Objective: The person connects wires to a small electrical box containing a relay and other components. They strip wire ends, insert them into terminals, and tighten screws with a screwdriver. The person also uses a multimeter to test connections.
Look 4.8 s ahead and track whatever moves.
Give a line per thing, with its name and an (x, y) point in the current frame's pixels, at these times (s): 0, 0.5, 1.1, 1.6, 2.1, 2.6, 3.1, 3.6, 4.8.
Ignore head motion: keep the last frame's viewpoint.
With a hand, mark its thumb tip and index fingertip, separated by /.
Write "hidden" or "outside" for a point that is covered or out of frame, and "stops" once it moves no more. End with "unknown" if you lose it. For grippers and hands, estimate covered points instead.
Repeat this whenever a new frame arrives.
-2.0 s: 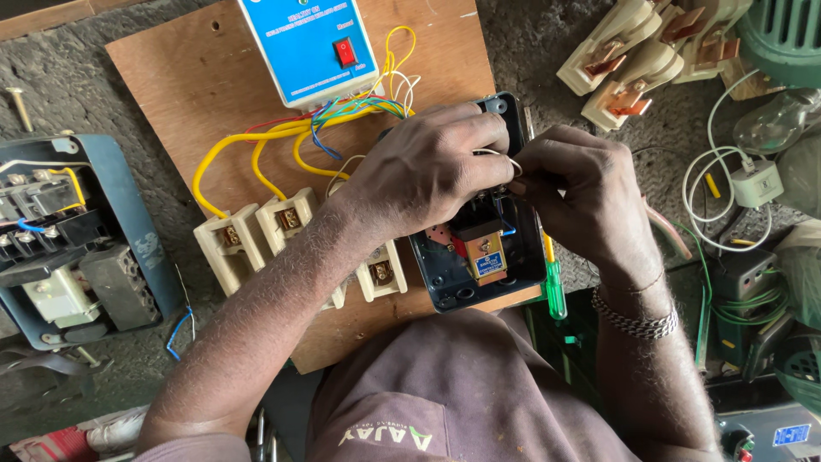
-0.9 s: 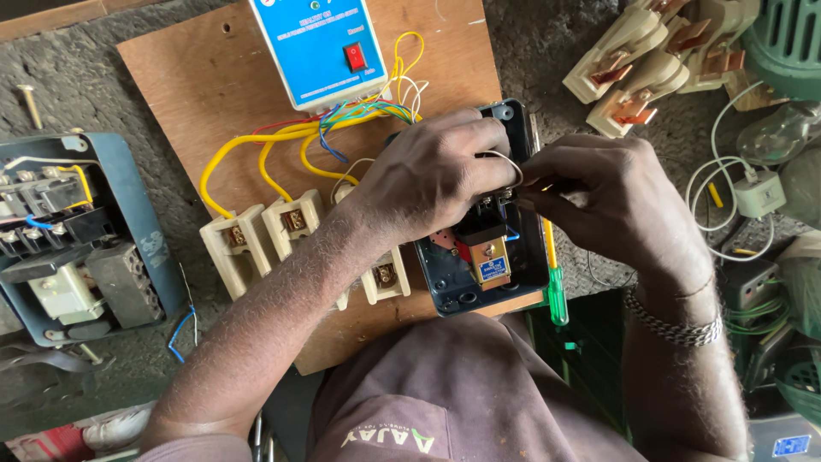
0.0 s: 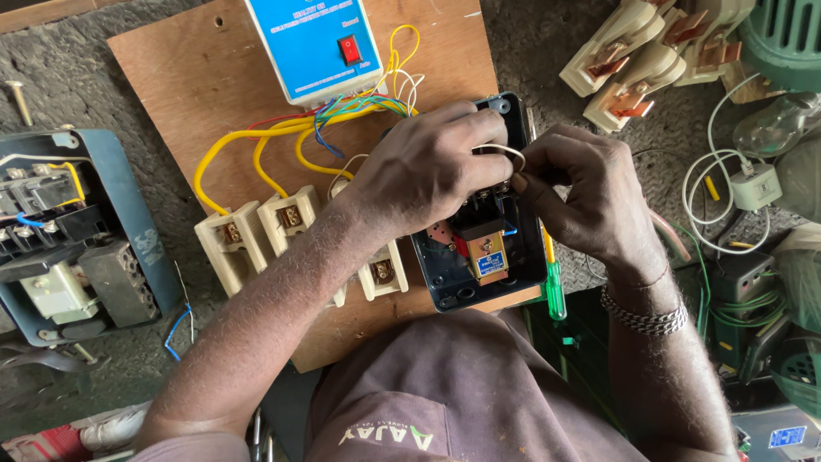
green-handled yellow screwdriver: (548, 246) (548, 246) (548, 246) (548, 246) (547, 226) (617, 285) (567, 339) (564, 340) (584, 350)
thin white wire: (508, 149) (513, 151) (503, 151) (502, 155) (500, 171) (498, 187) (497, 181) (496, 178) (488, 185)
left hand: (485, 168)/(497, 172) (498, 165)/(504, 172) (492, 165)/(496, 170) (495, 177)/(534, 170) (505, 168)/(490, 176) (522, 159)/(493, 177) (520, 150)/(492, 168) (507, 159)/(497, 169) (495, 159)/(486, 177)
right hand: (518, 178)/(525, 172) (520, 178)/(526, 169) (525, 185)/(524, 170) (533, 188)/(545, 170) (534, 304)/(562, 280) (607, 352)/(632, 324) (588, 408)/(614, 377) (591, 409)/(613, 383) (628, 429)/(618, 384)

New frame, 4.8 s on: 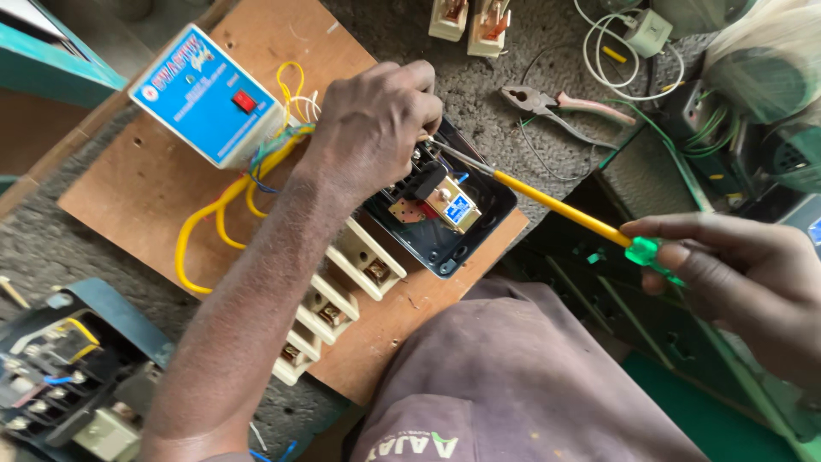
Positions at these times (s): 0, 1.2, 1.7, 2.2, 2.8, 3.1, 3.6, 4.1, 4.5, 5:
green-handled yellow screwdriver: (571, 213) (554, 219) (556, 213) (564, 207) (571, 189) (569, 194) (525, 131) (595, 71) stops
thin white wire: (423, 136) (417, 132) (417, 136) (421, 141) hidden hidden hidden (358, 55) (358, 55) (328, 47)
left hand: (416, 111)/(418, 129) (420, 115)/(415, 132) (421, 112)/(419, 131) (422, 109)/(419, 130) (421, 109)/(422, 122) (418, 112)/(419, 121) (406, 99)/(413, 99) (322, 160)/(305, 134) (326, 189)/(285, 161) (318, 159)/(296, 145)
right hand: (654, 264)/(625, 233) (641, 275)/(614, 249) (614, 293)/(615, 268) (643, 255)/(620, 229) (651, 233)/(634, 205) (631, 226)/(622, 203) (543, 186)/(539, 158) (447, 112)/(432, 68) (422, 32)/(387, 3) (439, 58)/(429, 46)

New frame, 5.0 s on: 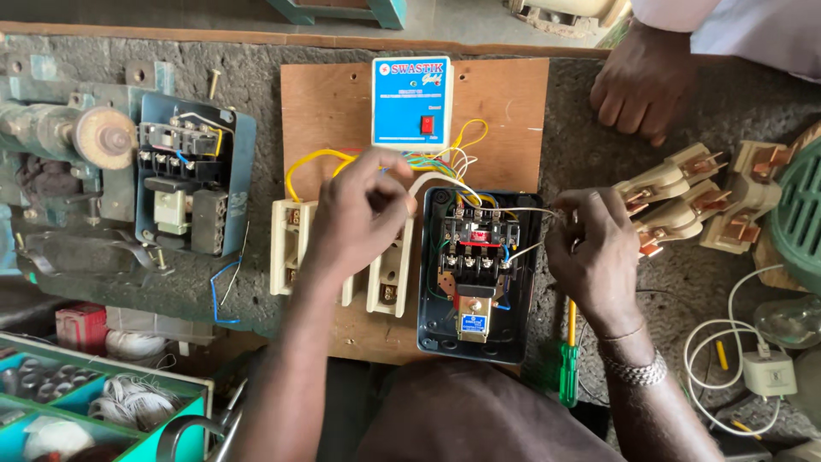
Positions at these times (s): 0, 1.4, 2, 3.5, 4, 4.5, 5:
thin white wire: (449, 180) (534, 215) (536, 221) (530, 220) (527, 225) stops
left hand: (409, 203)/(406, 181) (488, 276)/(488, 264) (489, 272)/(484, 261) (505, 276)/(496, 267) (500, 281)/(492, 272) (499, 283)/(491, 273) (502, 287)/(493, 278)
right hand: (562, 223)/(562, 210) (514, 288)/(523, 281) (514, 283)/(530, 264) (523, 278)/(525, 272) (524, 287)/(538, 264) (522, 271)/(546, 269) (527, 270)/(544, 271)

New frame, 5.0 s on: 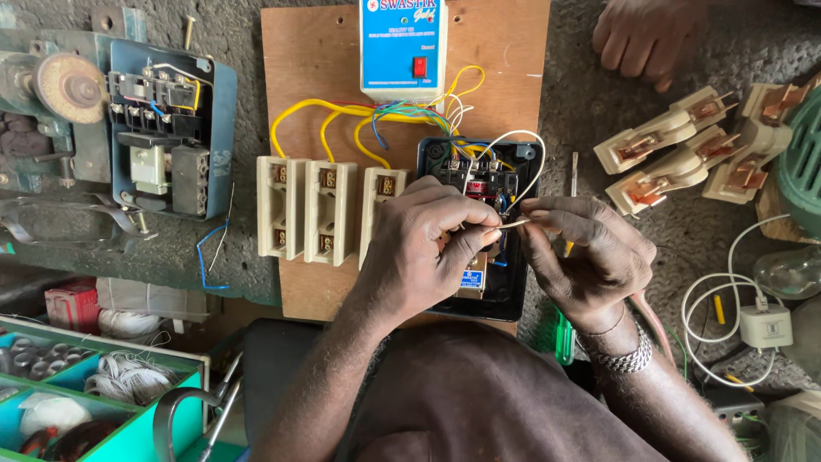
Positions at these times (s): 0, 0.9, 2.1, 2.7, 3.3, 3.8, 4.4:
green-handled yellow screwdriver: (568, 250) (568, 250) (568, 250) (568, 250) (581, 271) (678, 248) (671, 179)
thin white wire: (530, 133) (526, 137) (452, 142) (477, 157) (513, 215) stops
left hand: (499, 234)/(490, 224) (462, 248)/(477, 244) (428, 124)/(425, 116) (499, 214)/(498, 207) (507, 221)/(498, 226) (516, 227)/(506, 235) (518, 226)/(508, 234)
right hand: (525, 217)/(542, 216) (509, 267)/(514, 248) (507, 163)/(516, 156) (470, 341)/(470, 303) (571, 328)/(602, 289) (760, 290)/(769, 242) (786, 198)/(766, 173)

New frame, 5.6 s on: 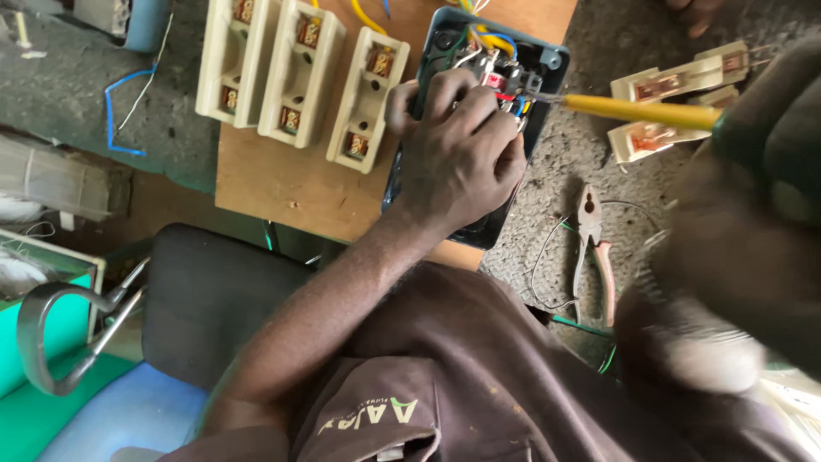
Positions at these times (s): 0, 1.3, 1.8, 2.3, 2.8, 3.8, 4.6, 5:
green-handled yellow screwdriver: (654, 113) (602, 81) (583, 76) (587, 90) (628, 115) (682, 106) (725, 104) (710, 111)
thin white wire: (520, 123) hidden (492, 135) (490, 126) (480, 128) (480, 128) (484, 132) (488, 123)
left hand: (513, 135)/(501, 140) (512, 123)/(502, 133) (508, 123)/(501, 133) (503, 117)/(500, 126) (500, 115)/(496, 122) (499, 124)/(498, 125) (503, 123)/(499, 125) (505, 117)/(501, 121)
right hand: (705, 173)/(703, 148) (676, 159)/(666, 148) (601, 129)/(600, 83) (649, 144)/(674, 88) (672, 148)/(724, 59) (756, 212)/outside (718, 196)/outside (704, 197)/outside

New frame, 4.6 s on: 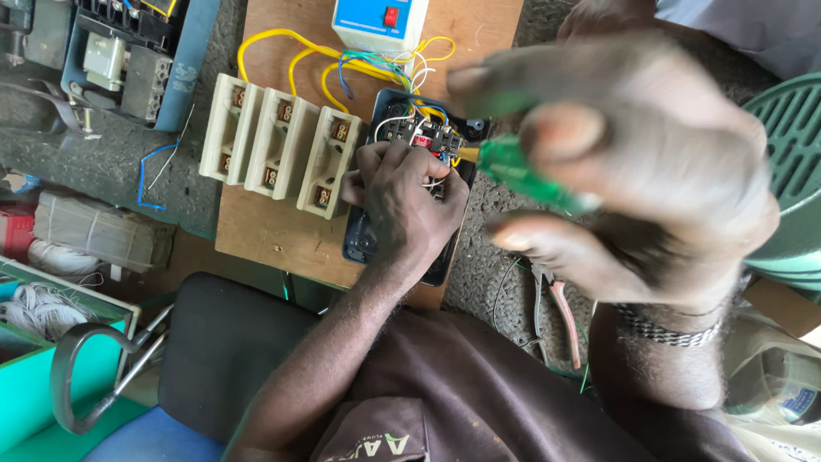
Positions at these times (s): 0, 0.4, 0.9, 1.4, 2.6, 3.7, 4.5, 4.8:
green-handled yellow screwdriver: (485, 155) (484, 162) (497, 163) (506, 163) (515, 137) (626, 223) (610, 245) (612, 242)
thin white wire: (432, 185) (434, 178) (433, 180) (433, 177) (435, 177) (390, 121) stops
right hand: (482, 223)/(530, 155) (483, 225)/(537, 152) (501, 216)/(545, 146) (497, 219)/(540, 163) (499, 164)/(476, 133) (572, 210)/(592, 211) (557, 226)/(577, 218) (556, 222)/(577, 216)

